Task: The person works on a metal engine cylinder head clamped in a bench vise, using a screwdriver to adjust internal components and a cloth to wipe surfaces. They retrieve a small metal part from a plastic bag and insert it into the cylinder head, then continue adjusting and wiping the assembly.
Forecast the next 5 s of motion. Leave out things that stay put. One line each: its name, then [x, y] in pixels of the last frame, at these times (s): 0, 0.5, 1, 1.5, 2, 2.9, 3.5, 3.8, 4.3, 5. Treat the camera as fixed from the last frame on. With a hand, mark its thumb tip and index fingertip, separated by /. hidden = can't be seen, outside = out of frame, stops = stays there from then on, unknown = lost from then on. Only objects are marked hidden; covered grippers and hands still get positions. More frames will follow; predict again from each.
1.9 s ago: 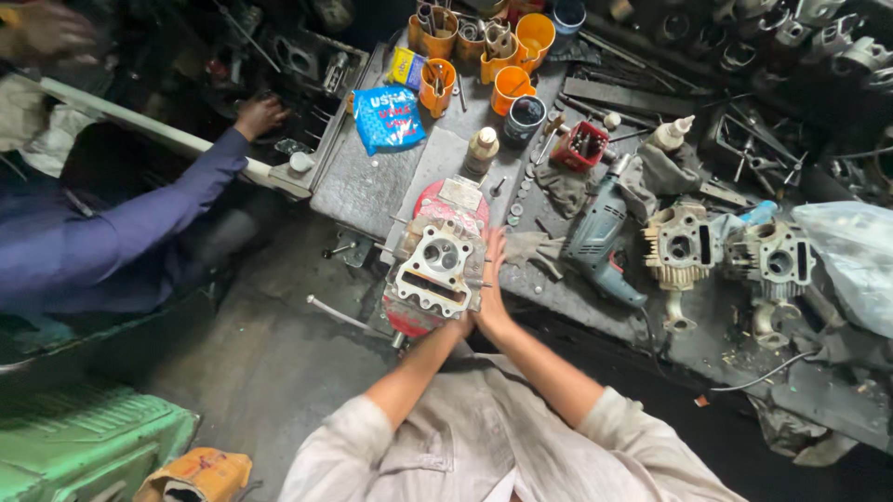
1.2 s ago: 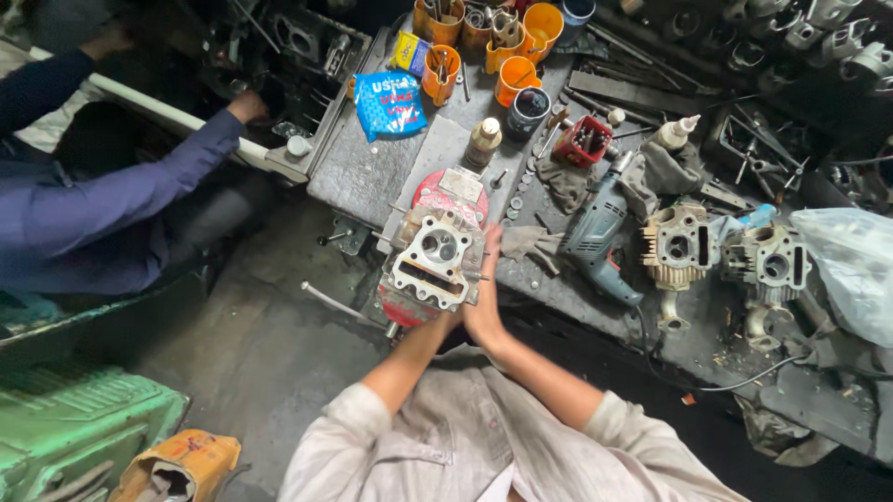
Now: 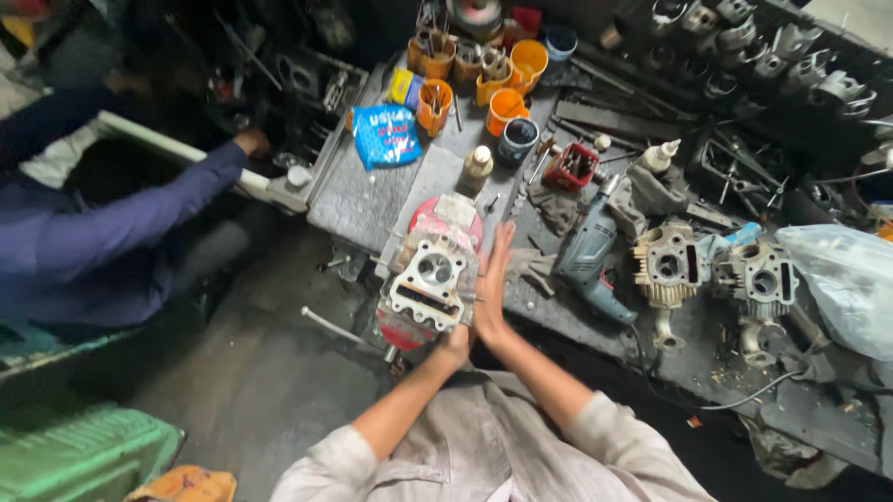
left hand: [463, 288]/[484, 272] [459, 289]/[473, 272] [454, 287]/[468, 271] [458, 297]/[470, 282] [461, 305]/[477, 288] [458, 295]/[473, 272] [456, 274]/[481, 251] [454, 292]/[472, 271] [462, 285]/[478, 265] [459, 294]/[476, 278]
right hand: [469, 269]/[499, 234] [473, 271]/[495, 245] [450, 278]/[480, 240] [454, 273]/[490, 239] [475, 254]/[506, 225] [476, 249]/[503, 224] [471, 270]/[492, 240] [476, 250]/[503, 224] [463, 273]/[491, 240] [475, 253]/[502, 226]

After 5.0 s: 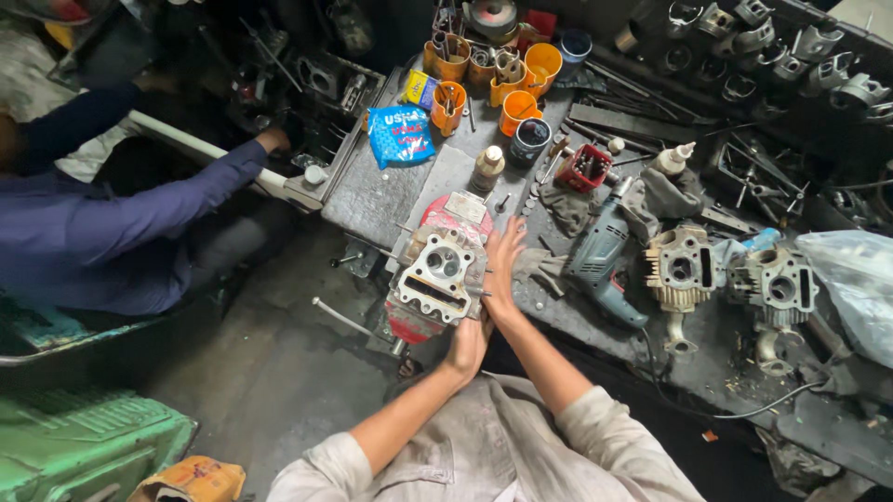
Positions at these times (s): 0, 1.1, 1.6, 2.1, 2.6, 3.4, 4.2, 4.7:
left hand: [466, 295]/[483, 279] [467, 269]/[488, 249] [471, 298]/[486, 271] [475, 297]/[493, 276] [478, 301]/[497, 282] [472, 295]/[489, 280] [483, 278]/[498, 262] [479, 290]/[490, 273]
right hand: [481, 253]/[509, 226] [464, 284]/[485, 248] [477, 275]/[499, 250] [488, 258]/[514, 235] [500, 252]/[527, 228] [487, 253]/[517, 229] [495, 250]/[517, 219] [490, 249]/[515, 216]

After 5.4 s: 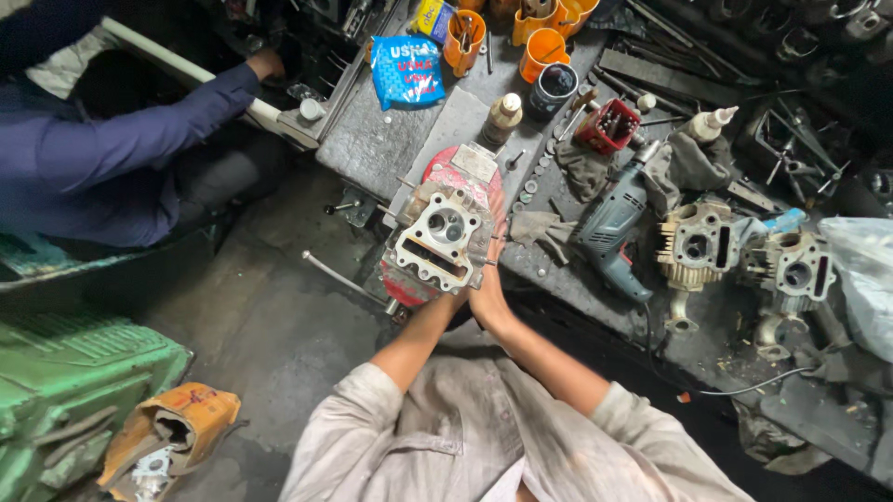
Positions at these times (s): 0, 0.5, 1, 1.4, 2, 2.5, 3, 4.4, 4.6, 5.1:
left hand: [463, 246]/[479, 232] [470, 254]/[485, 241] [473, 261]/[488, 249] [472, 262]/[487, 251] [468, 255]/[484, 244] [466, 248]/[482, 239] [484, 251]/[497, 246] [476, 259]/[494, 251] [472, 249]/[492, 238] [468, 237]/[490, 225]
right hand: [467, 243]/[500, 204] [480, 228]/[516, 194] [492, 216]/[527, 188] [484, 218]/[518, 186] [490, 225]/[518, 196] [475, 247]/[502, 212] [483, 244]/[511, 211] [489, 213]/[529, 182] [490, 228]/[521, 199] [474, 243]/[500, 209]

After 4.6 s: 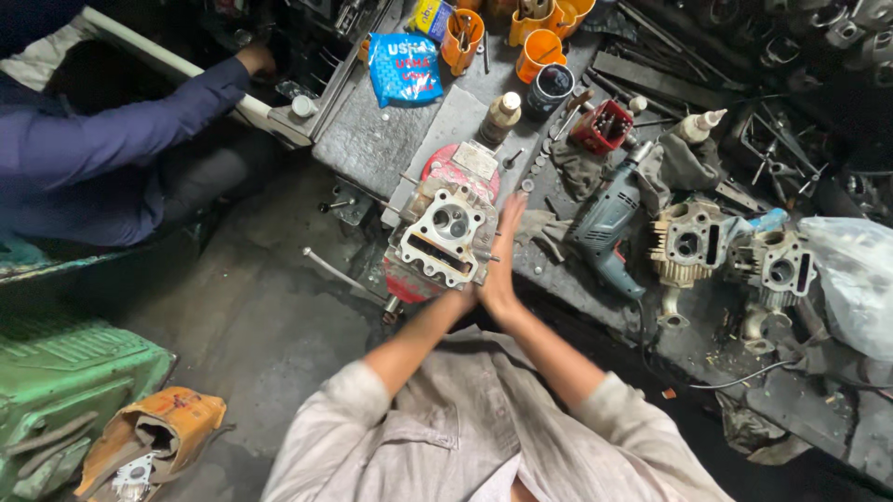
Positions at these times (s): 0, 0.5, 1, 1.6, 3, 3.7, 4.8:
gray-blue electric drill: [606, 218] [606, 218] [606, 218] [619, 224] [527, 313] [521, 305] [516, 307]
left hand: [467, 243]/[486, 232] [462, 231]/[484, 219] [456, 289]/[475, 283] [434, 307]/[447, 308] [530, 301]/[524, 288] [521, 283]/[517, 278] [511, 269]/[505, 272]
right hand: [487, 221]/[517, 192] [471, 236]/[496, 202] [546, 216]/[571, 196] [588, 216]/[649, 225] [539, 329]/[523, 310] [532, 319]/[524, 303] [529, 326]/[523, 310]

